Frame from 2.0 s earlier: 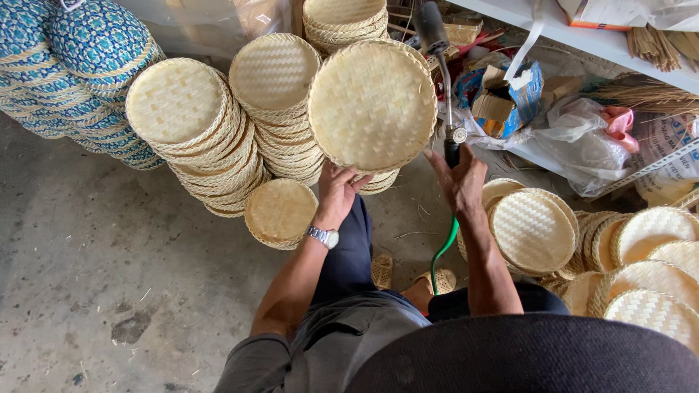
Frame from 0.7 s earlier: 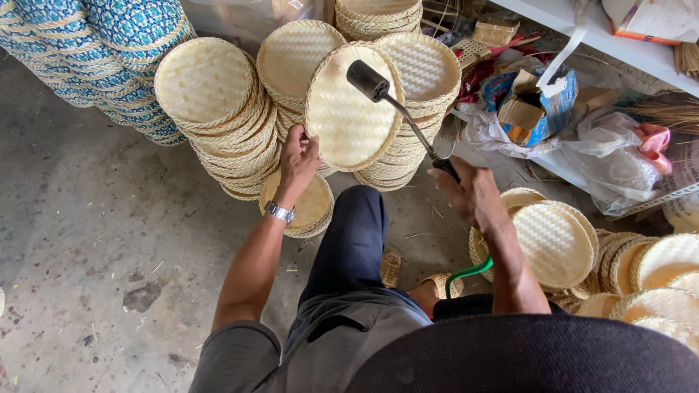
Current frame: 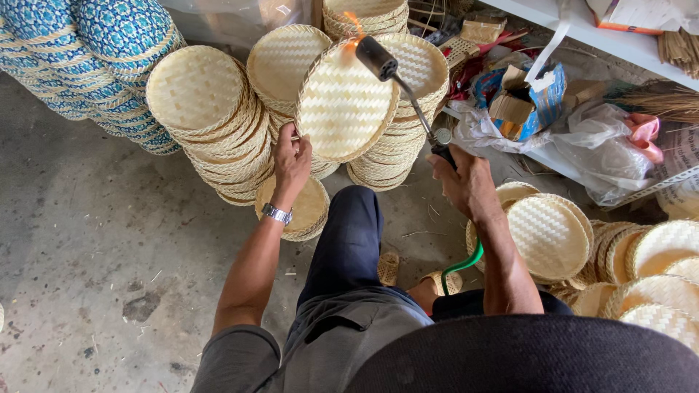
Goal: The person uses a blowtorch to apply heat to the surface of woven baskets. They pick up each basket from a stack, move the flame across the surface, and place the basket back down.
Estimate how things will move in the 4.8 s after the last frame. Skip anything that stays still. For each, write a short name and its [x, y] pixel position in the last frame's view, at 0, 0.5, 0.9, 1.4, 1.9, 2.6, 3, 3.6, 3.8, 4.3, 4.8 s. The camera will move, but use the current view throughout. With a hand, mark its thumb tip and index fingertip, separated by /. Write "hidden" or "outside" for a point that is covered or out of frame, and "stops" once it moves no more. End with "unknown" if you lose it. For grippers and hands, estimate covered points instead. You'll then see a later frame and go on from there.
blowtorch with green hose: [421, 115] [438, 116] [434, 140] [413, 174] [436, 130] [405, 156] [401, 140] [423, 115] [426, 140] [442, 109] [465, 119]
round woven bamboo basket: [347, 100] [340, 90] [328, 75] [323, 68] [338, 76] [357, 78] [358, 85] [350, 86] [336, 74] [340, 85] [347, 122]
left hand: [307, 138]/[300, 128] [301, 135]/[296, 125] [296, 129]/[288, 119] [296, 122]/[290, 113] [310, 132]/[303, 121] [319, 133]/[314, 120] [322, 136]/[316, 124] [318, 138]/[312, 125] [307, 130]/[298, 118] [306, 138]/[279, 110] [313, 141]/[301, 97]
right hand: [437, 160]/[440, 166] [450, 161]/[455, 172] [446, 180]/[450, 185] [429, 205]/[435, 213] [444, 172]/[445, 179] [421, 192]/[428, 193] [418, 184]/[424, 188] [438, 156]/[439, 163] [444, 181]/[446, 183] [456, 151]/[458, 163] [473, 168]/[472, 187]

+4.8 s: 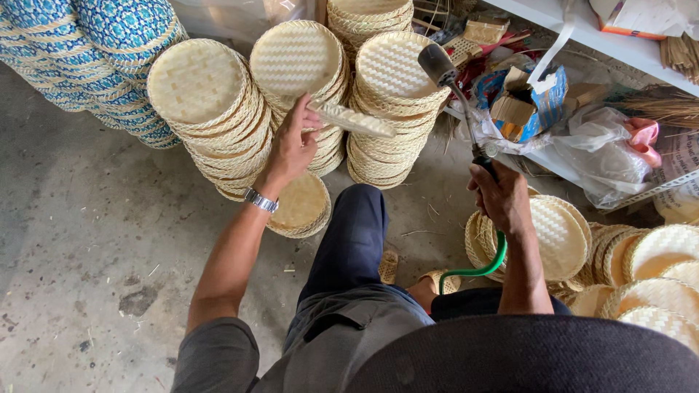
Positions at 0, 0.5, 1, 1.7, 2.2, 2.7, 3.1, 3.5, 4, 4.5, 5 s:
blowtorch with green hose: [467, 118] [483, 142] [486, 148] [498, 150] [499, 153] [498, 164] [430, 174] [442, 171] [443, 180] [442, 183] [426, 137]
round woven bamboo basket: [349, 119] [307, 214] [312, 226] [321, 225] [304, 237] [282, 197] [332, 128] [335, 118] [330, 107] [327, 86] [357, 104]
left hand: [315, 137]/[304, 93] [287, 158]/[282, 144] [328, 259]/[327, 244] [316, 214]/[311, 216] [310, 239]/[298, 235] [280, 191]/[282, 183] [301, 116]/[306, 119] [289, 109]/[293, 100] [267, 98]/[275, 95] [258, 96]/[266, 88] [314, 107]/[317, 102]
right hand: [475, 167]/[473, 185] [487, 188]/[483, 204] [483, 192]/[478, 204] [488, 193]/[483, 205] [492, 198]/[485, 211] [495, 205]/[490, 219] [444, 216]/[448, 231] [451, 208]/[454, 224] [453, 219]/[454, 233] [456, 220]/[459, 236] [444, 187]/[452, 198]

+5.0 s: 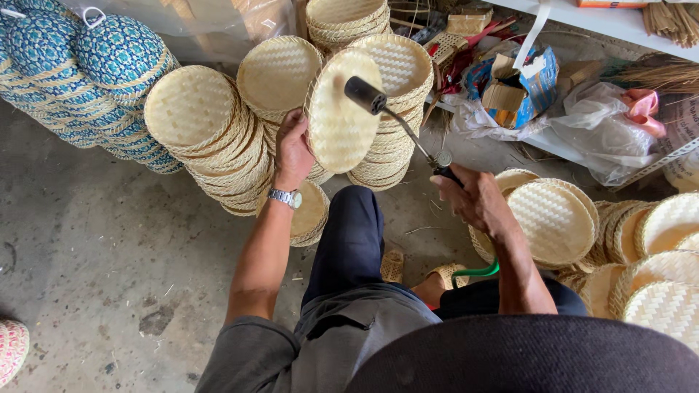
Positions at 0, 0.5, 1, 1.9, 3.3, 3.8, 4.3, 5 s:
blowtorch with green hose: [412, 135] [408, 171] [393, 182] [423, 154] [407, 138] [475, 126] [538, 174] [557, 156]
round woven bamboo basket: [344, 110] [322, 94] [296, 84] [286, 78] [283, 125] [288, 197] [285, 190] [289, 202]
left hand: [302, 119]/[305, 113] [270, 115]/[274, 105] [248, 125]/[251, 114] [233, 122]/[242, 106] [247, 145]/[246, 136] [303, 228]/[309, 222] [297, 221]/[301, 216] [329, 183]/[322, 167]
right hand: [435, 182]/[444, 193] [432, 208]/[443, 214] [420, 213]/[429, 214] [444, 194]/[451, 213] [435, 178]/[432, 180] [484, 179]/[480, 186] [529, 203]/[529, 217] [542, 203]/[533, 214]

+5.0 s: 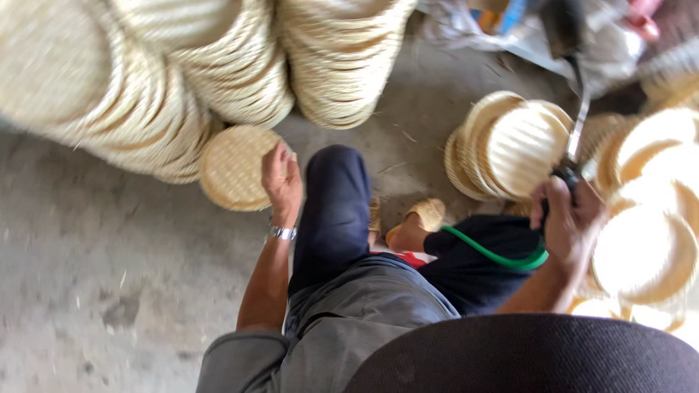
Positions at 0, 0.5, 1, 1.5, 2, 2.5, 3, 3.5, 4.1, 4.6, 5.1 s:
blowtorch with green hose: [579, 120] [643, 148] [627, 138] [619, 140] [478, 150] [483, 129] [520, 108] [550, 91] [568, 79] [551, 71] [551, 81]
round woven bamboo basket: [526, 151] [526, 151] [526, 159] [505, 95] outside outside outside [382, 6] [402, 29] [424, 50] [420, 66]
left hand: [294, 158]/[282, 141] [485, 179]/[483, 172] [492, 151]/[485, 139] [470, 114]/[461, 109] [349, 56]/[333, 53] [325, 66]/[313, 64] [326, 66]/[312, 63] [332, 65]/[320, 60] [345, 72]/[336, 63] [373, 78]/[366, 69] [378, 82]/[372, 72]
right hand: [556, 179]/[544, 192] [603, 190]/[596, 180] [587, 182]/[577, 180] [597, 181]/[577, 181] [504, 195]/[501, 203] [504, 179]/[500, 177] [539, 161]/[533, 169] [569, 148]/[561, 174] [583, 136]/[572, 165] [572, 130]/[560, 155] [570, 139]/[564, 161]

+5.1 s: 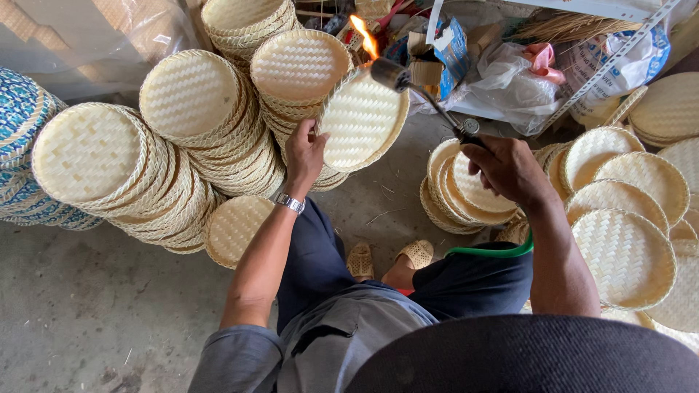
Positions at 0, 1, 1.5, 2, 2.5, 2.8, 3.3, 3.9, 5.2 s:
blowtorch with green hose: [441, 109] [479, 118] [492, 108] [448, 115] [413, 154] [412, 166] [416, 165] [437, 131] [445, 122]
round woven bamboo basket: [362, 118] [388, 117] [411, 155] [401, 189] [384, 134] [358, 95] [324, 81] [330, 92] [346, 110]
left hand: [328, 132]/[322, 126] [353, 165]/[347, 165] [355, 170]/[327, 151] [375, 146]/[379, 131] [343, 142]/[341, 140] [316, 126]/[314, 128] [288, 125]/[289, 128] [290, 132]/[290, 134] [305, 138]/[304, 141]
right hand: [466, 147]/[471, 165] [449, 160]/[449, 168] [465, 159]/[475, 161] [449, 169]/[458, 167] [439, 192]/[441, 196] [436, 205]/[437, 210] [439, 200]/[441, 209] [455, 169]/[458, 187] [464, 159]/[462, 181]

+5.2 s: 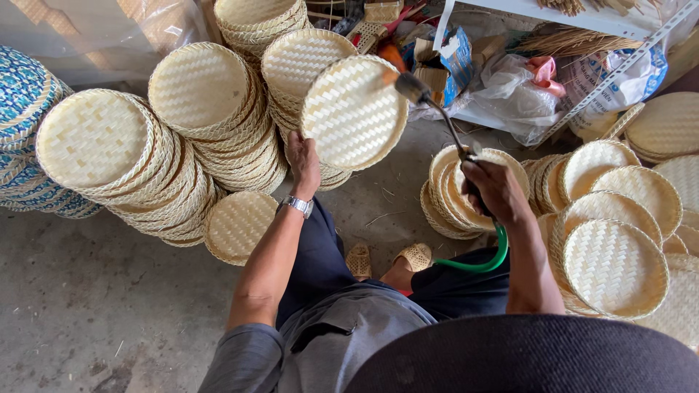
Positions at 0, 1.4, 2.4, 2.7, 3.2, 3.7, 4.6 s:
blowtorch with green hose: [452, 129] [486, 144] [449, 171] [453, 162] [465, 162] [464, 166] [428, 179]
round woven bamboo basket: [354, 112] [391, 145] [392, 129] [382, 131] [366, 123] [353, 103] [341, 82]
left hand: [311, 137]/[310, 140] [356, 150]/[353, 126] [370, 126]/[366, 139] [346, 125]/[346, 142] [315, 120]/[319, 136] [288, 115]/[300, 105] [285, 117]/[296, 108]
right hand: [469, 165]/[465, 187] [487, 183]/[477, 196] [466, 214]/[465, 234] [471, 208]/[467, 228] [483, 204]/[479, 224] [482, 208]/[477, 227] [452, 218]/[453, 239]

